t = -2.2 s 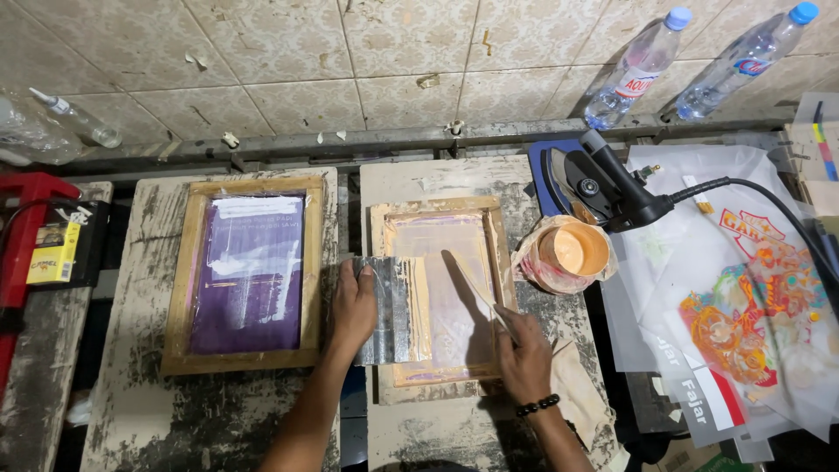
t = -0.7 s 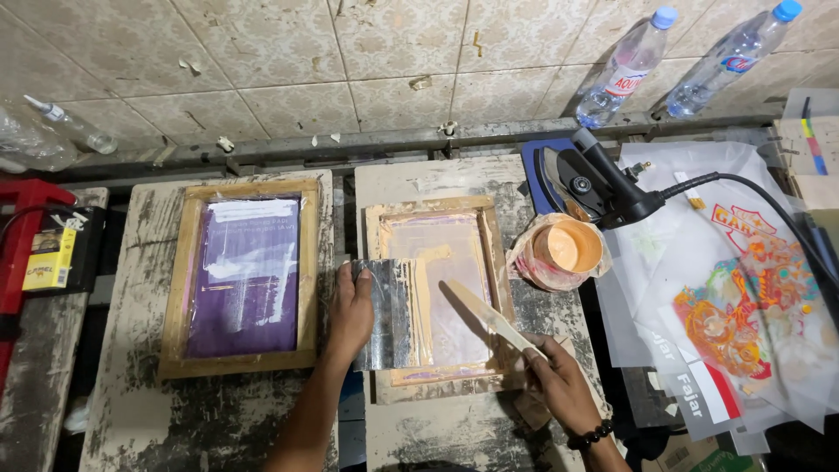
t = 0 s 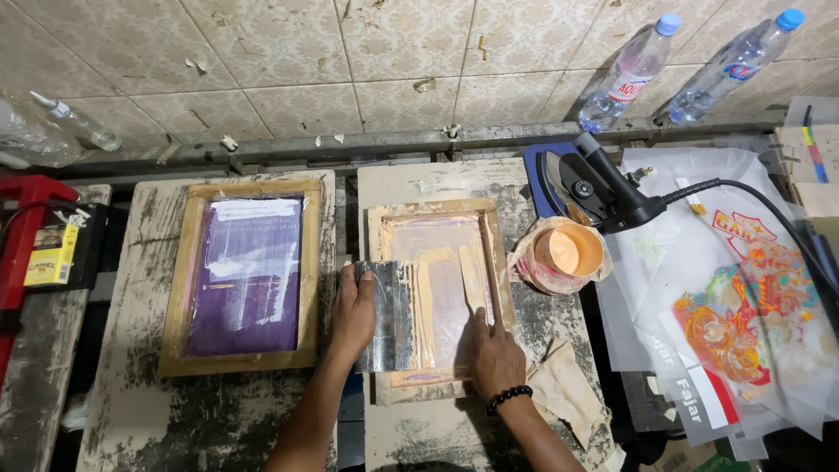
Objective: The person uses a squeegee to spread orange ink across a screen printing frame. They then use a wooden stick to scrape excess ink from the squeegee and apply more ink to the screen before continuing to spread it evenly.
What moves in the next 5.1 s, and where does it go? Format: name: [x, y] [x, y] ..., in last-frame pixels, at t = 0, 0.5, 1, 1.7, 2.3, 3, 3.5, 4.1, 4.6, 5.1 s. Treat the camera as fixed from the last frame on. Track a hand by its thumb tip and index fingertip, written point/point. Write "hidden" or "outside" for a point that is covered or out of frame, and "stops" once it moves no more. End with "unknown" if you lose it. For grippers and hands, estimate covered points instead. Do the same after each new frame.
flat wooden stick: [476, 291] [480, 323] [506, 312] [478, 295] [470, 305] [471, 342] [475, 367] [506, 312] [473, 284] [468, 299]
left hand: [366, 272]/[349, 263] [367, 268]/[351, 259] [376, 272]/[364, 264] [387, 281]/[387, 274] [388, 287]/[395, 274] [386, 289]/[389, 277] [386, 288]/[388, 279] [373, 278]/[370, 278] stops
right hand: [485, 346]/[483, 309] [497, 370]/[492, 344] [540, 361]/[528, 350] [505, 338]/[491, 332] [505, 351]/[497, 325] [505, 379]/[492, 356] [509, 402]/[499, 381] [534, 359]/[525, 335] [484, 339]/[482, 299] [479, 359]/[477, 319]

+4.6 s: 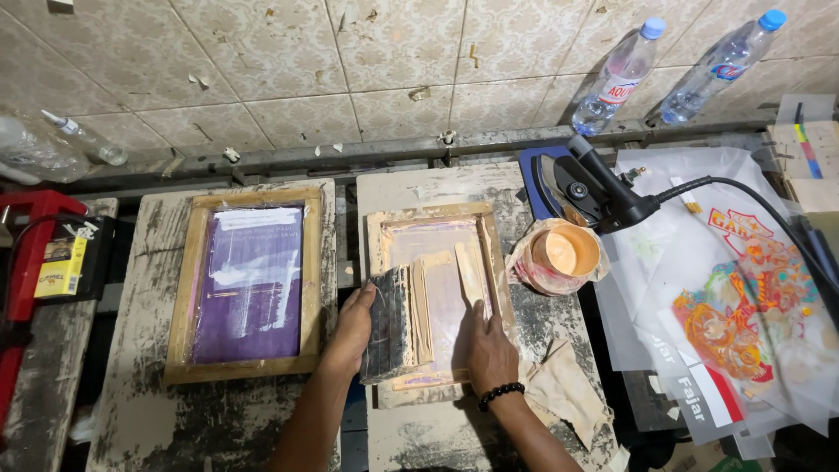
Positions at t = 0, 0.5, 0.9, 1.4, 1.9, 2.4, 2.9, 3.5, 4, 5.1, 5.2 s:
flat wooden stick: [472, 287] [468, 302] [479, 334] [464, 320] [440, 308] [477, 340] [477, 307] [470, 307] [464, 320] stops
right hand: [485, 341]/[482, 301] [480, 361]/[477, 322] [497, 381]/[496, 353] [493, 361]/[485, 335] [470, 358]/[452, 318] [501, 382]/[502, 349] [503, 346]/[503, 343] [493, 357]/[490, 335] [496, 366]/[493, 349] [485, 343]/[486, 334] [488, 348]/[484, 338]

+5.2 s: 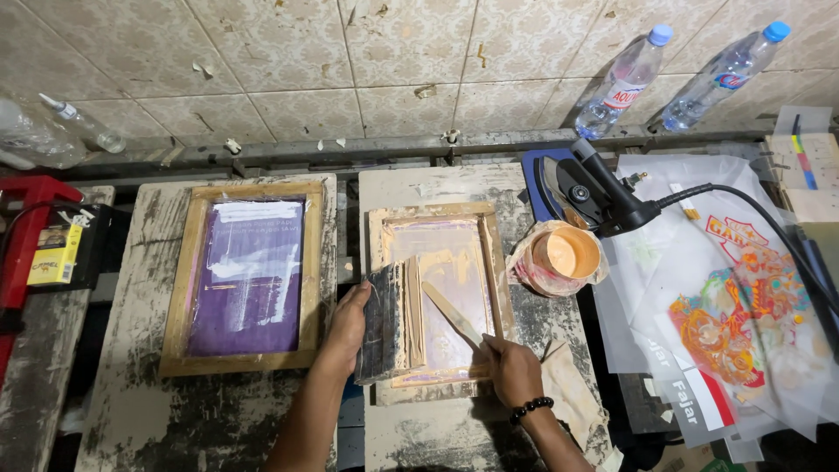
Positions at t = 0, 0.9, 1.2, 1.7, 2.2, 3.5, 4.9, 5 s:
metal squeegee: [391, 319] [401, 332] [400, 332] [398, 331] [395, 330] [385, 324] [397, 329] [395, 330]
flat wooden stick: [458, 319] [483, 293] [481, 293] [483, 310] [479, 350] [470, 316] [487, 301] [484, 300]
left hand: [364, 287]/[366, 280] [382, 282]/[364, 274] [382, 280]/[366, 273] [381, 279]/[366, 272] [379, 277]/[364, 271] [361, 277]/[345, 272] [378, 279]/[360, 269] [376, 279]/[359, 269]
right hand: [487, 347]/[484, 337] [528, 321]/[520, 302] [529, 318]/[522, 301] [527, 329]/[517, 313] [531, 368]/[515, 351] [503, 369]/[488, 330] [530, 334]/[522, 315] [528, 329]/[521, 312]

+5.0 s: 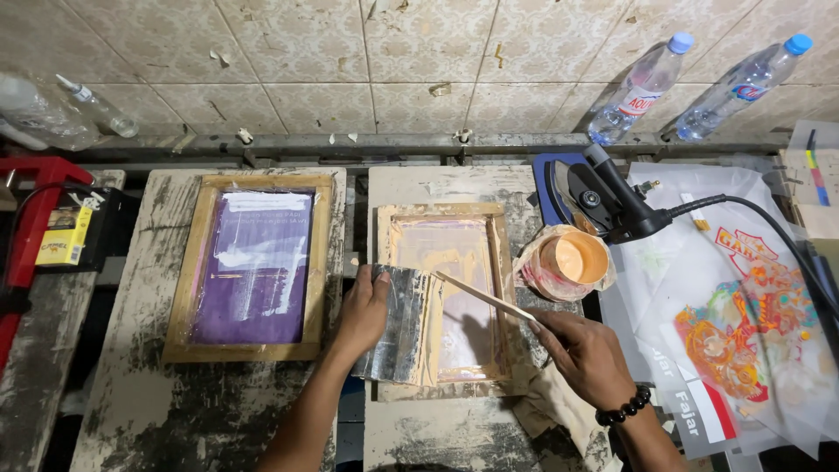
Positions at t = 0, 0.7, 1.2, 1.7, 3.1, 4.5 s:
metal squeegee: [400, 325] [395, 321] [403, 322] [398, 307] [393, 306] [406, 343]
flat wooden stick: [492, 299] [478, 334] [484, 359] [486, 384] [473, 385] [524, 319]
left hand: [384, 273]/[366, 262] [381, 268]/[365, 262] [391, 269]/[375, 263] [382, 257]/[377, 259] [381, 256]/[365, 251] [391, 292]/[413, 276]
right hand: [535, 330]/[527, 312] [529, 361]/[517, 345] [534, 384]/[523, 369] [539, 402]/[526, 394] [520, 400]/[501, 375] [552, 351]/[538, 341]

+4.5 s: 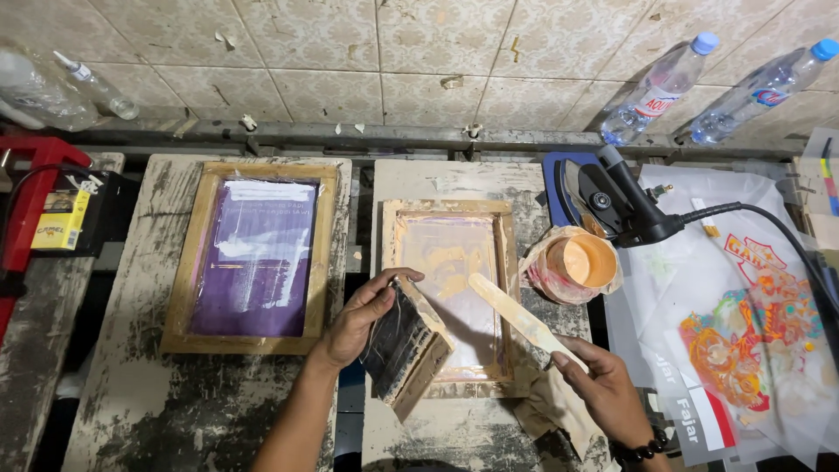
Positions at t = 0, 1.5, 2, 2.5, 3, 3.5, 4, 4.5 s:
metal squeegee: [408, 345] [373, 341] [374, 343] [373, 342] [373, 342] [395, 324] [418, 327] [435, 302]
flat wooden stick: [527, 323] [468, 342] [450, 314] [434, 318] [455, 330] [617, 295] [596, 285] [596, 285]
left hand: [394, 293]/[416, 277] [350, 288]/[371, 268] [351, 287]/[371, 267] [349, 288]/[365, 268] [352, 286]/[374, 267] [365, 284]/[352, 274] [383, 294]/[370, 290] [437, 283]/[414, 281]
right hand: [555, 356]/[541, 345] [508, 401]/[485, 356] [485, 343]/[477, 335] [458, 327]/[465, 347] [501, 382]/[470, 349] [643, 341]/[646, 321] [568, 311]/[583, 287] [471, 358]/[457, 295]

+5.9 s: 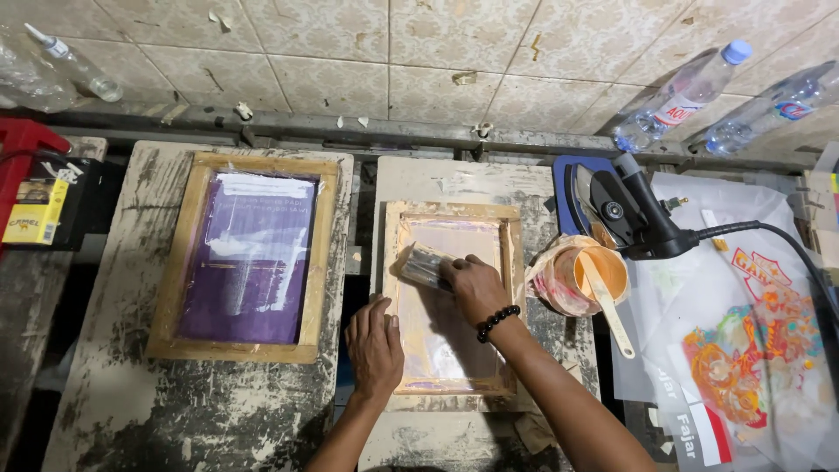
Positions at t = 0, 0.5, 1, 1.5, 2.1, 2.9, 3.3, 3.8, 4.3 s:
metal squeegee: [430, 270] [449, 288] [452, 282] [449, 310] [450, 280] [441, 275] [449, 258] [443, 318] [443, 310]
right hand: [451, 285]/[442, 265] [468, 293]/[465, 288] [469, 289]/[468, 286] [469, 316]/[471, 314] [470, 278]/[459, 270] [458, 280]/[449, 263] [473, 250]/[460, 245] [457, 315]/[451, 314] [458, 315]/[450, 307]

